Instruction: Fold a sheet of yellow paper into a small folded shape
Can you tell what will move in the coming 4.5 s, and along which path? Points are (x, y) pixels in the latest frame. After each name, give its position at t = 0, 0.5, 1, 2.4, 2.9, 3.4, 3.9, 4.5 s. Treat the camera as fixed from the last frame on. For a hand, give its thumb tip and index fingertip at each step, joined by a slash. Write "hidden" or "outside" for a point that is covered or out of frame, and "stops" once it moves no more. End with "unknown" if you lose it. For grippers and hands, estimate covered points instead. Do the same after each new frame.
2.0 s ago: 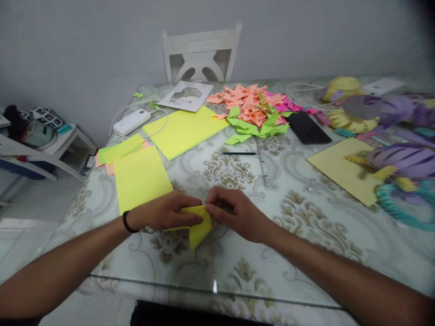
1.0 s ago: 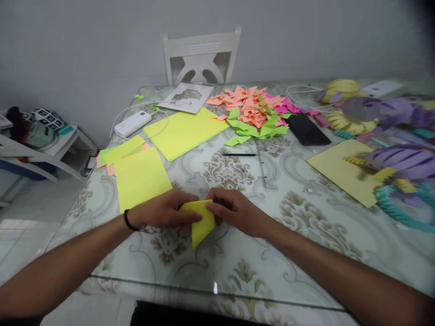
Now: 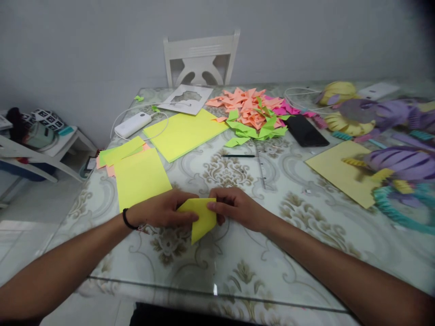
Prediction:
left hand: (201, 220)/(198, 220) (200, 224)/(194, 222) (202, 223)/(197, 219) (203, 214)/(197, 215) (202, 212)/(189, 217) (201, 216)/(187, 218) (202, 215)/(193, 219) (200, 204)/(199, 215)
right hand: (203, 210)/(213, 213) (203, 214)/(213, 219) (201, 214)/(213, 220) (200, 209)/(210, 220) (201, 212)/(212, 223) (201, 213)/(215, 223) (200, 216)/(213, 223) (200, 212)/(211, 225)

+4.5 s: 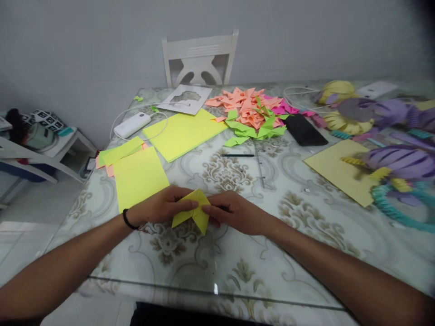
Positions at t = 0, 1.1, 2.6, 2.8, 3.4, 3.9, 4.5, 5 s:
folded yellow paper butterfly: (196, 210) (201, 199) (204, 171) (202, 161) (206, 179) (204, 180) (204, 178) (202, 174)
left hand: (199, 204)/(198, 214) (202, 203)/(198, 209) (199, 179)/(198, 191) (198, 170)/(194, 181) (201, 186)/(203, 190) (202, 189)/(204, 192) (201, 189)/(200, 192) (201, 186)/(200, 191)
right hand: (199, 211)/(210, 224) (203, 199)/(211, 198) (218, 177)/(214, 190) (216, 173)/(210, 177) (211, 189)/(204, 191) (206, 191)/(203, 191) (206, 186)/(208, 189) (207, 186)/(209, 189)

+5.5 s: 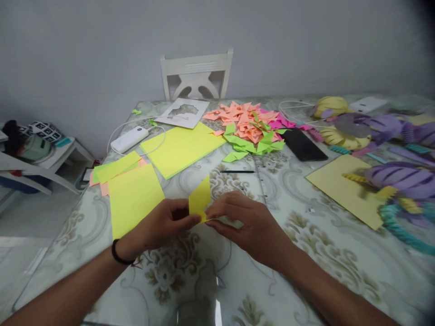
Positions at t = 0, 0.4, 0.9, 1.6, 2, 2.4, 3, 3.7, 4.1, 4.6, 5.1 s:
folded yellow paper butterfly: (201, 201) (203, 199) (203, 204) (207, 201) (212, 209) (212, 208) (211, 213) (210, 210) (208, 218) (209, 240) (213, 231)
left hand: (202, 217)/(201, 222) (198, 214)/(193, 221) (195, 222)/(187, 228) (197, 211)/(190, 225) (206, 225)/(205, 232) (204, 225)/(196, 232) (198, 224)/(189, 231) (198, 224)/(191, 231) (204, 225)/(201, 238) (199, 243)/(193, 245) (203, 218)/(197, 236)
right hand: (207, 219)/(208, 220) (210, 217)/(210, 218) (210, 218)/(211, 221) (211, 214)/(211, 206) (209, 217)/(215, 232) (209, 214)/(221, 231) (210, 218)/(221, 232) (211, 216)/(227, 231) (209, 223)/(216, 236) (206, 234)/(203, 223) (210, 216)/(209, 214)

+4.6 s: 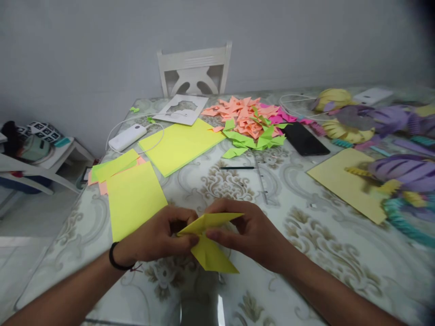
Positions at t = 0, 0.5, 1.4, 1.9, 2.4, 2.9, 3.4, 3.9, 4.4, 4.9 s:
folded yellow paper butterfly: (207, 237) (211, 228) (207, 233) (202, 227) (199, 231) (196, 237) (195, 236) (195, 241) stops
left hand: (197, 240)/(191, 243) (201, 216)/(196, 234) (201, 212)/(197, 233) (199, 209)/(198, 224) (198, 211)/(189, 227) (199, 216)/(189, 233) (198, 214)/(187, 232) (201, 222)/(191, 239) (202, 220)/(183, 235) (201, 219)/(182, 234)
right hand: (204, 232)/(201, 221) (208, 213)/(207, 211) (210, 212)/(207, 221) (208, 217)/(198, 217) (201, 219)/(204, 223) (201, 225)/(206, 232) (202, 227)/(216, 238) (199, 236)/(216, 242) stops

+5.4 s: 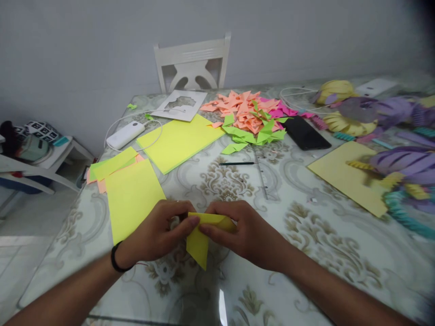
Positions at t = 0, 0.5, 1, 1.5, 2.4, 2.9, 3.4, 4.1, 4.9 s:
folded yellow paper butterfly: (200, 235) (206, 215) (208, 204) (204, 193) (204, 216) (207, 203) (206, 206) (200, 207) (196, 218)
left hand: (200, 216)/(190, 231) (196, 205)/(192, 217) (198, 209)/(193, 224) (193, 204)/(193, 216) (203, 221)/(194, 236) (203, 216)/(201, 219) (204, 219)/(203, 222) (201, 214)/(199, 218) (198, 226)/(193, 229)
right hand: (201, 227)/(213, 235) (207, 213)/(211, 216) (216, 209)/(211, 199) (214, 199)/(216, 211) (205, 218)/(212, 232) (209, 208)/(214, 215) (207, 211)/(212, 216) (205, 212)/(212, 222) (198, 230)/(205, 236)

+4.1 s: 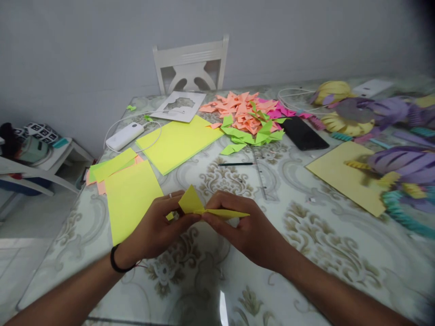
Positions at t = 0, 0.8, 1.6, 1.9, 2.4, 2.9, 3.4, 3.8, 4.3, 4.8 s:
folded yellow paper butterfly: (199, 207) (195, 218) (197, 214) (201, 210) (202, 206) (206, 200) (200, 205) (198, 203) (194, 212) (187, 217)
left hand: (200, 215)/(198, 218) (197, 226)/(193, 230) (198, 227)/(207, 230) (200, 221)/(200, 236) (201, 223)/(201, 228) (197, 219)/(200, 220) (199, 216)/(203, 221) (199, 214)/(198, 214) (198, 219)/(198, 226) (197, 218)/(190, 227)
right hand: (204, 213)/(211, 222) (197, 230)/(204, 237) (200, 229)/(204, 237) (205, 223)/(209, 234) (206, 216)/(209, 226) (207, 210)/(216, 221) (204, 216)/(212, 226) (205, 214)/(206, 218) (205, 213)/(207, 212) (205, 223)/(207, 231)

